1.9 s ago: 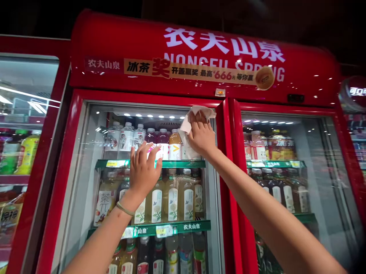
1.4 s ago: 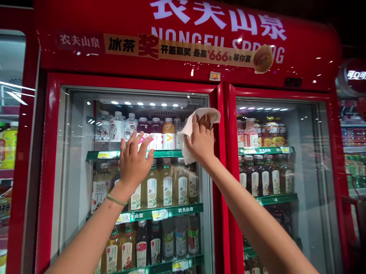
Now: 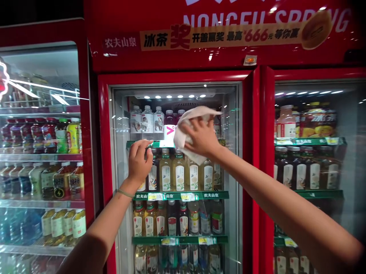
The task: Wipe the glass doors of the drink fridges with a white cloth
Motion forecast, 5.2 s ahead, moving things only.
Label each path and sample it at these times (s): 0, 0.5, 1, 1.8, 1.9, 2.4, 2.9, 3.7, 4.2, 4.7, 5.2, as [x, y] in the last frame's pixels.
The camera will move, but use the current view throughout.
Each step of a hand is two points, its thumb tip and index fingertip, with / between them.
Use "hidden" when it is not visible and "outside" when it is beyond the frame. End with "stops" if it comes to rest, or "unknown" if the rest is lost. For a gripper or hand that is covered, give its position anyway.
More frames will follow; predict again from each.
left hand: [148, 149]/[153, 142] [127, 160]/[129, 150] [120, 177]/[127, 170] [119, 204]/[124, 197] [121, 208]/[126, 200] [130, 228]/[133, 215] [131, 228]/[132, 215] [138, 210]/[139, 201] [171, 197]/[174, 187] [179, 196]/[182, 186] [177, 202]/[180, 189]
right hand: [183, 139]/[183, 121] [157, 142]/[149, 127] [127, 127]/[118, 110] [113, 158]/[105, 146] [115, 158]/[109, 144] [120, 178]/[113, 167] [138, 175]/[135, 160] [176, 181]/[172, 169] [208, 173]/[206, 163] [218, 190]/[217, 174] [218, 214]/[213, 197]

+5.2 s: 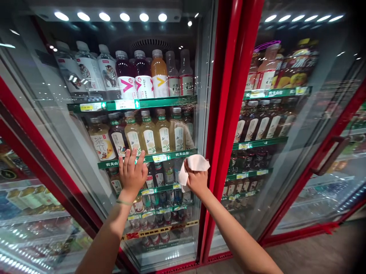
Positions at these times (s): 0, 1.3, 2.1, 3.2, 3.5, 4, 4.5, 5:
left hand: [143, 164]/[144, 152] [82, 182]/[74, 171] [70, 192]/[62, 181] [76, 197]/[74, 186] [75, 197]/[73, 186] [85, 197]/[75, 187] [116, 192]/[105, 181] [118, 191]/[103, 181]
right hand: [184, 167]/[180, 155] [135, 168]/[137, 158] [96, 179]/[97, 173] [105, 193]/[108, 188] [112, 201]/[114, 199] [128, 191]/[129, 187] [149, 179]/[155, 167] [167, 176]/[171, 161]

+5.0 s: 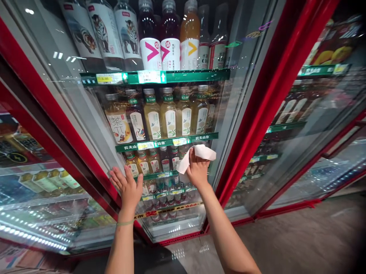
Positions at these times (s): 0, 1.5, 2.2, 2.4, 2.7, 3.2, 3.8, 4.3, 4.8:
left hand: [142, 175]/[125, 165] [166, 189]/[160, 176] [144, 197]/[146, 188] [134, 201]/[137, 192] [119, 209]/[122, 200] [95, 219]/[101, 209] [86, 223]/[93, 212] [92, 221]/[99, 211] [106, 214]/[111, 205]
right hand: [190, 159]/[196, 145] [194, 180]/[199, 169] [168, 186]/[168, 184] [159, 186]/[158, 185] [148, 192]/[145, 194] [131, 195]/[125, 196] [126, 192]/[124, 191] [135, 203]/[132, 206] [149, 193]/[149, 193]

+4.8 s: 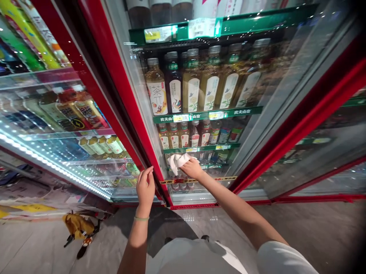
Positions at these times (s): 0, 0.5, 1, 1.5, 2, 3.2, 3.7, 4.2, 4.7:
left hand: [152, 172]/[154, 167] [181, 164]/[184, 160] [198, 161]/[200, 156] [212, 157]/[213, 153] [209, 146]/[198, 138] [198, 144]/[180, 134] stops
right hand: [181, 163]/[180, 163] [209, 158]/[209, 155] [236, 141]/[236, 134] [238, 146]/[238, 145] [244, 141]/[242, 141] [239, 140]/[235, 132] [238, 140]/[236, 136] [241, 134]/[240, 126] [239, 135]/[237, 124]

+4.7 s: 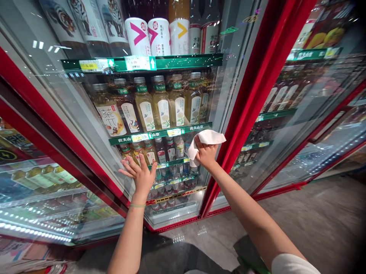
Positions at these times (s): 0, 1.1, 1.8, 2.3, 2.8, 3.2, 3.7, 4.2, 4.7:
right hand: [195, 149]/[193, 139] [189, 148]/[185, 140] [177, 173]/[177, 173] [193, 145]/[191, 139] [198, 151]/[195, 142] [192, 153]/[190, 147] [189, 154]/[188, 150] [194, 151]/[192, 146] [190, 153]/[187, 142]

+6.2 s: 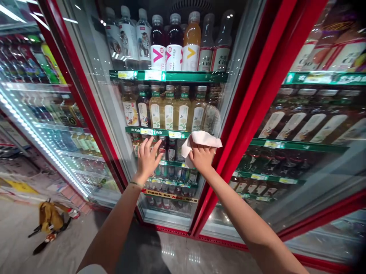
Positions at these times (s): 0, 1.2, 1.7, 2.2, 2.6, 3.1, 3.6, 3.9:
left hand: [161, 152]/[159, 141] [146, 143]/[135, 128] [155, 141]/[152, 128] [136, 139]/[132, 126] [131, 141]/[122, 126] [124, 140]/[117, 128] [154, 143]/[153, 130] [170, 143]/[170, 131]
right hand: [189, 150]/[188, 140] [184, 144]/[184, 140] [188, 140]/[187, 135] [163, 140]/[162, 136] [147, 142]/[147, 139] [148, 140]/[147, 138] [185, 145]/[185, 142] [192, 148]/[192, 146]

